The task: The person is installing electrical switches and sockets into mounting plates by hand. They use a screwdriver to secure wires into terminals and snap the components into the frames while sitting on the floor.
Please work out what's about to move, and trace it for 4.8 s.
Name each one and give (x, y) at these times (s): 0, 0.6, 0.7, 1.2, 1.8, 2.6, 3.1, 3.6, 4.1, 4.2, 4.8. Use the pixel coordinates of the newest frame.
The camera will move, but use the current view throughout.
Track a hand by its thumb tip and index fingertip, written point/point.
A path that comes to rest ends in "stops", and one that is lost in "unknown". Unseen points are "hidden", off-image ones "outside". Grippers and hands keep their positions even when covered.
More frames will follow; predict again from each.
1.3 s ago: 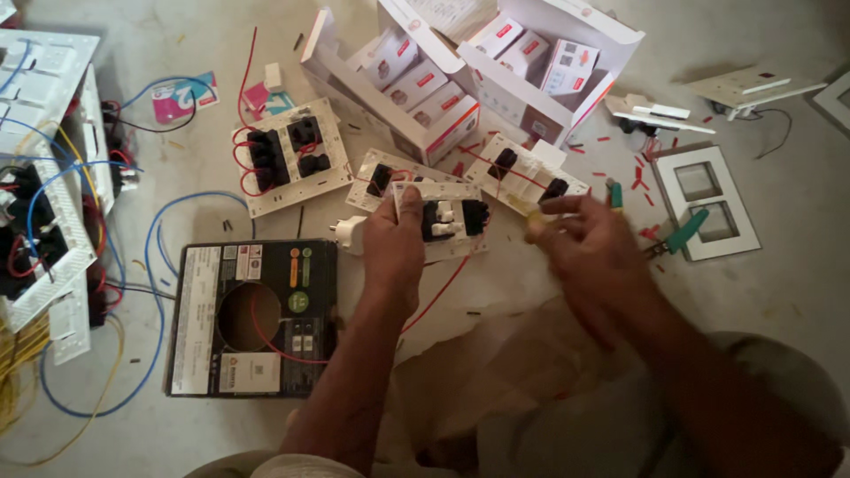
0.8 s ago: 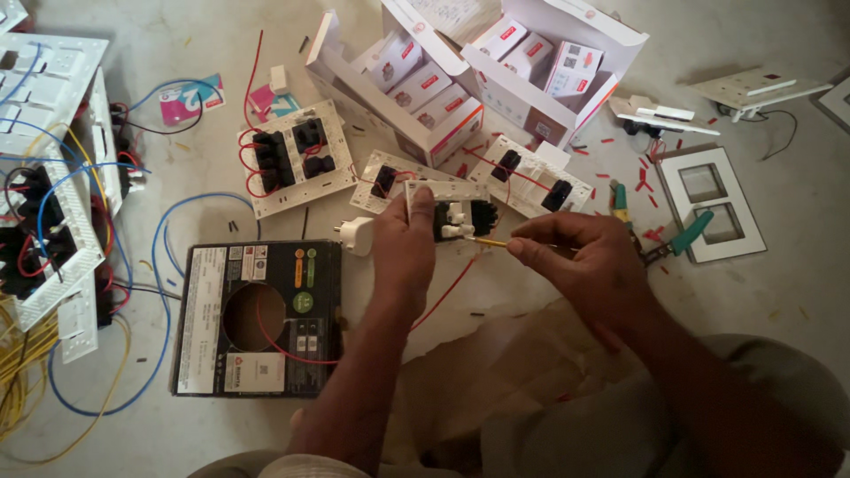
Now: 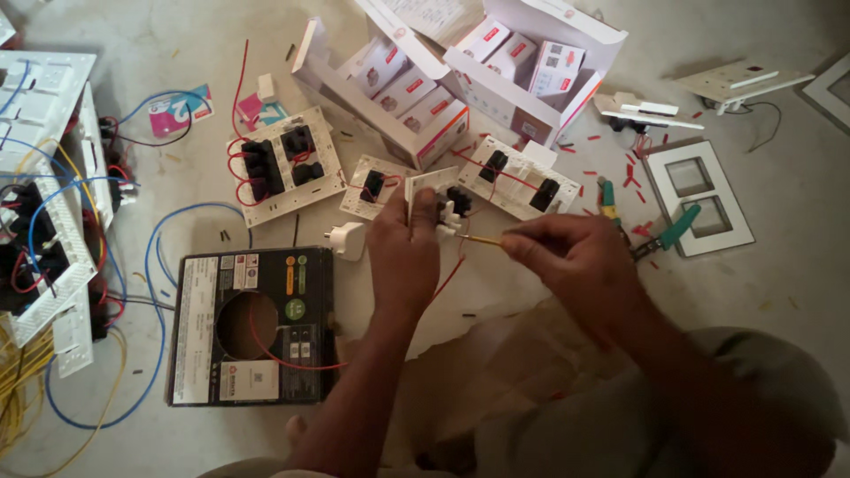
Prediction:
white mounting plate with socket and switch: (438, 208) (446, 208) (446, 208) (449, 212) (441, 217) (451, 207) (454, 204) (462, 197) (477, 201) (483, 199) (470, 212)
yellow screwdriver: (513, 244) (513, 242) (513, 245) (516, 245) (515, 263) (511, 249) (508, 250) (517, 244) (533, 233) (527, 232) (523, 239)
long red wire: (433, 299) (433, 299) (433, 299) (433, 299) (433, 299) (433, 299) (456, 321) (466, 307) (468, 314) (472, 316) (442, 334)
left hand: (428, 189)/(429, 191) (433, 188)/(437, 192) (435, 187)/(441, 191) (436, 189)/(445, 195) (402, 200)/(430, 205) (408, 208)/(439, 201) (415, 205)/(443, 205) (433, 208)/(434, 185) (454, 222)/(436, 196) (461, 224)/(442, 196) (470, 251)/(441, 215)
right hand: (510, 247)/(510, 236) (514, 246)/(513, 231) (518, 251)/(515, 242) (519, 246)/(517, 239) (493, 281)/(507, 266) (488, 243)/(493, 228) (481, 249)/(479, 239) (479, 250)/(478, 228) (501, 236)/(495, 233) (496, 237)/(496, 238) (488, 244)/(482, 239)

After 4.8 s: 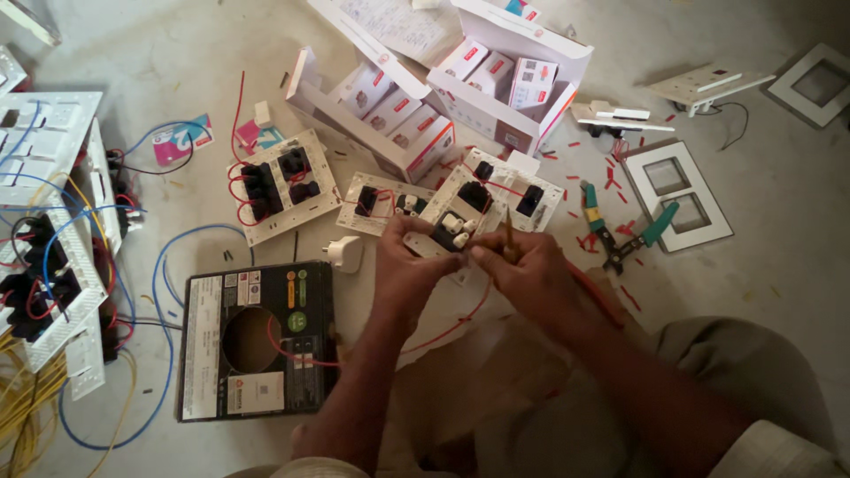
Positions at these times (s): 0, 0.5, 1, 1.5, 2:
left hand: (460, 260)/(430, 227) (466, 258)/(450, 213) (458, 251)/(440, 215) (457, 254)/(446, 221) (467, 273)/(455, 216)

